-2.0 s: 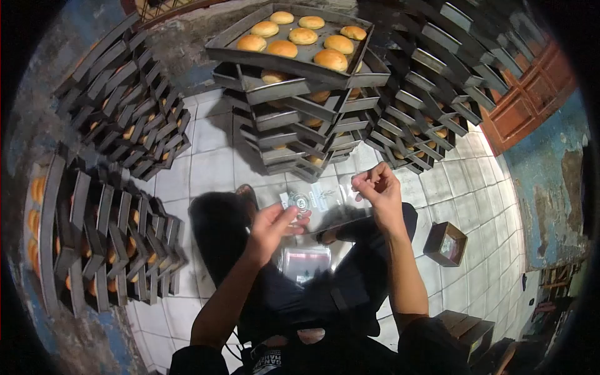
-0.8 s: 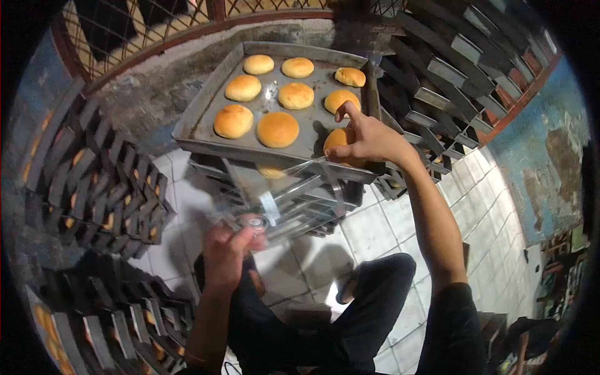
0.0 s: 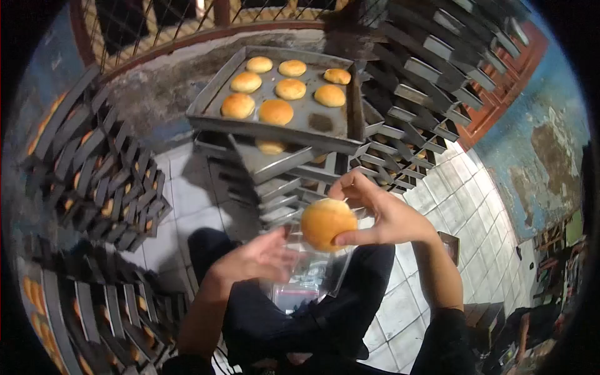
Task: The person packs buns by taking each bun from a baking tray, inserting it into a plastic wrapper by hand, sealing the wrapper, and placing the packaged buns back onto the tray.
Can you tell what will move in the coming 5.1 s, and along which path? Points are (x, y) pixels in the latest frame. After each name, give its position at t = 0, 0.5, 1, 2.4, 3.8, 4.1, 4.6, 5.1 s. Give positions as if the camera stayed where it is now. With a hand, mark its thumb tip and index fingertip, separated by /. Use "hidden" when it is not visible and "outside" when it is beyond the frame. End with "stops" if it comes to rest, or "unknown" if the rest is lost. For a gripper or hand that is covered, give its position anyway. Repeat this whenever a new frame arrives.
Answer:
round golden bun: (328, 224) (302, 266) (270, 204) (201, 251) (243, 276) (245, 279) (277, 233) (327, 113)
clear printed plastic wrapper: (314, 261) (305, 270) (275, 208) (205, 252) (243, 277) (246, 280) (277, 235) (328, 113)
left hand: (286, 270)/(298, 231) (300, 283)/(310, 248) (240, 202)/(272, 192) (162, 244)/(194, 221) (223, 293)/(220, 297) (224, 291)/(221, 297) (228, 285)/(218, 279) (227, 284)/(216, 277)
right hand: (338, 243)/(334, 194) (321, 287)/(308, 263) (278, 253)/(266, 245) (219, 260)/(213, 249) (259, 276)/(260, 273) (255, 272)/(254, 267) (290, 240)/(283, 223) (392, 125)/(381, 115)

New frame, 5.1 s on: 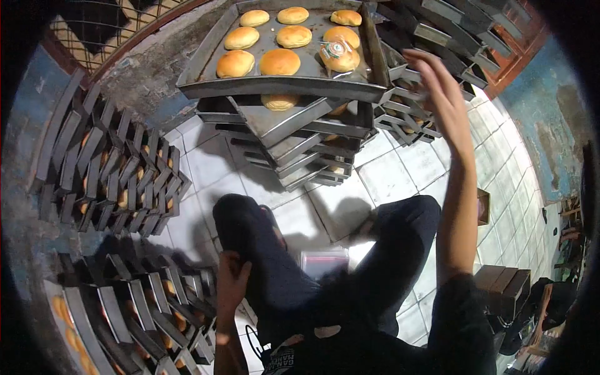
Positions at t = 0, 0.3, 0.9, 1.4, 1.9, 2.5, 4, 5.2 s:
round golden bun: (279, 63) (279, 63) (279, 63) (279, 63) (279, 63) (279, 63) (353, 127) (378, 251)
clear printed plastic wrapper: hidden hidden hidden hidden (358, 268) (380, 230) (278, 189) (381, 261)
left hand: (248, 263)/(236, 256) (300, 231)/(293, 221) (354, 253)/(345, 229) (346, 264)/(342, 253) (357, 269)/(343, 241) (342, 253)/(343, 252) (264, 232)/(262, 228) (389, 261)/(374, 223)
right hand: (425, 64)/(408, 53) (411, 147)/(413, 138) (344, 58)/(348, 45) (377, 241)/(380, 231) (375, 271)/(375, 265) (417, 190)/(434, 184) (369, 113)/(337, 92) (405, 249)/(393, 244)

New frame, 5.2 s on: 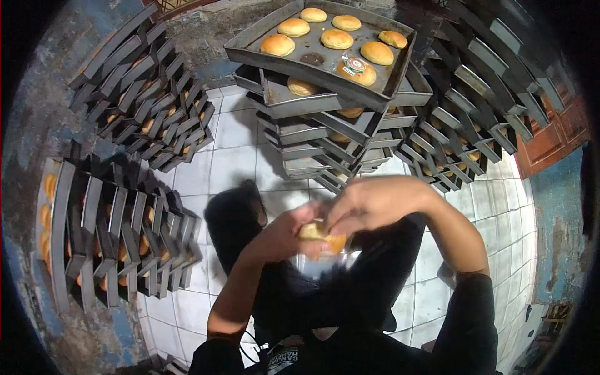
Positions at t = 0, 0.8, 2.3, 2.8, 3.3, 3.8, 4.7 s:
round golden bun: (322, 238) (279, 168) (260, 220) (276, 243) (319, 93) (314, 51) (314, 51)
clear printed plastic wrapper: (321, 249) (282, 175) (263, 223) (277, 243) (324, 94) (313, 49) (313, 49)
left hand: (327, 252)/(331, 212) (245, 169)/(259, 150) (233, 244)/(230, 246) (256, 258)/(252, 260) (259, 249)/(248, 240) (240, 253)/(232, 246) (291, 241)/(273, 213)
right hand: (341, 239)/(334, 233) (291, 236)/(282, 219) (282, 223)/(283, 218) (287, 234)/(285, 229) (314, 102)/(320, 83) (316, 204)/(327, 204) (328, 247)/(328, 241)

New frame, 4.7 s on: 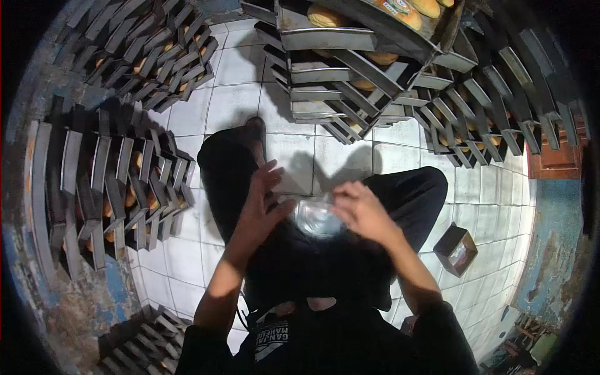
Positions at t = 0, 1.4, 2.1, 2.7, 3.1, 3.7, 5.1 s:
round golden bun: (426, 6) outside (397, 174) (348, 185) (270, 131) (224, 138) (262, 193)
clear printed plastic wrapper: (317, 216) (280, 114) (342, 211) (341, 191) (272, 141) (232, 152) (263, 192)
left hand: (294, 204)/(274, 166) (261, 125)/(268, 120) (300, 220)/(327, 168) (331, 198)/(308, 141) (230, 124)/(259, 95) (178, 140)/(209, 110) (243, 214)/(242, 218)
right hand: (336, 212)/(336, 205) outside (407, 200)/(410, 123) (369, 182)/(363, 174) (287, 227)/(290, 205) (287, 205)/(283, 185) (294, 193)/(300, 193)

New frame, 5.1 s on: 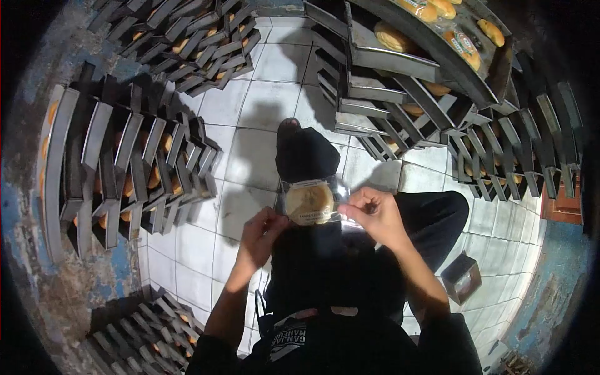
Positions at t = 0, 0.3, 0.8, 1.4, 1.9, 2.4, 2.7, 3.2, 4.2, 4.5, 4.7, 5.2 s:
round golden bun: (309, 203) (313, 208) (481, 63) hidden hidden (473, 21) stops
round golden bun: (442, 7) (442, 7) (442, 7) (442, 7) (442, 7) (442, 7) (438, 3) outside (427, 188) (412, 210) (387, 227) (369, 244)
clear printed plastic wrapper: (309, 202) (313, 207) (494, 64) hidden hidden (477, 22) stops
clear printed plastic wrapper: hidden hidden hidden hidden (367, 211) (380, 170) (347, 162) (323, 149) (342, 193) (371, 245) (362, 257) (372, 255)
left hand: (284, 221)/(282, 225) (291, 222)/(285, 219) (292, 221)/(279, 203) (286, 201)/(278, 192) (349, 229)/(331, 188) (340, 188)/(341, 184) (319, 181)/(318, 173) (304, 165)/(302, 159) (344, 214)/(338, 194) (332, 257)/(351, 208) (360, 267)/(371, 231) (375, 265)/(383, 216)
right hand: (342, 210)/(347, 210) (340, 210)/(336, 202) (520, 86)/(533, 73) (369, 237)/(386, 230) (400, 213)/(400, 214) (445, 154)/(461, 140) outside outside (443, 225)/(441, 154) (423, 244)/(431, 176) (405, 256)/(408, 200) (401, 268)/(392, 249)

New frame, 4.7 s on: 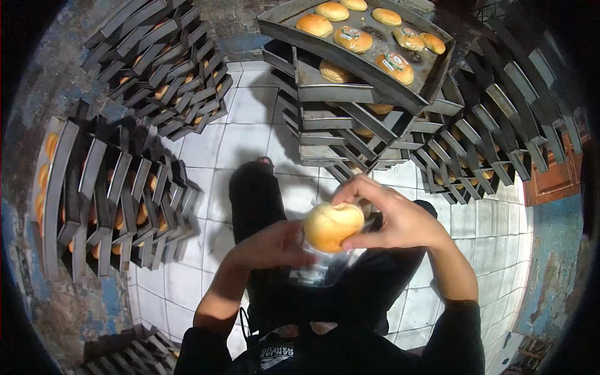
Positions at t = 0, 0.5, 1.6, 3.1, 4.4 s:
round golden bun: (334, 227) (327, 248) (252, 178) (277, 224) hidden
clear printed plastic wrapper: (319, 258) (324, 254) (255, 190) (278, 224) hidden
left hand: (317, 265)/(325, 236) (330, 261)/(335, 222) (216, 173)/(246, 152) (258, 241)/(255, 247) (252, 223)/(245, 220)
right hand: (348, 245)/(339, 197) (349, 258)/(341, 244) (314, 255)/(311, 237) (302, 224)/(305, 225) (333, 237)/(351, 235)

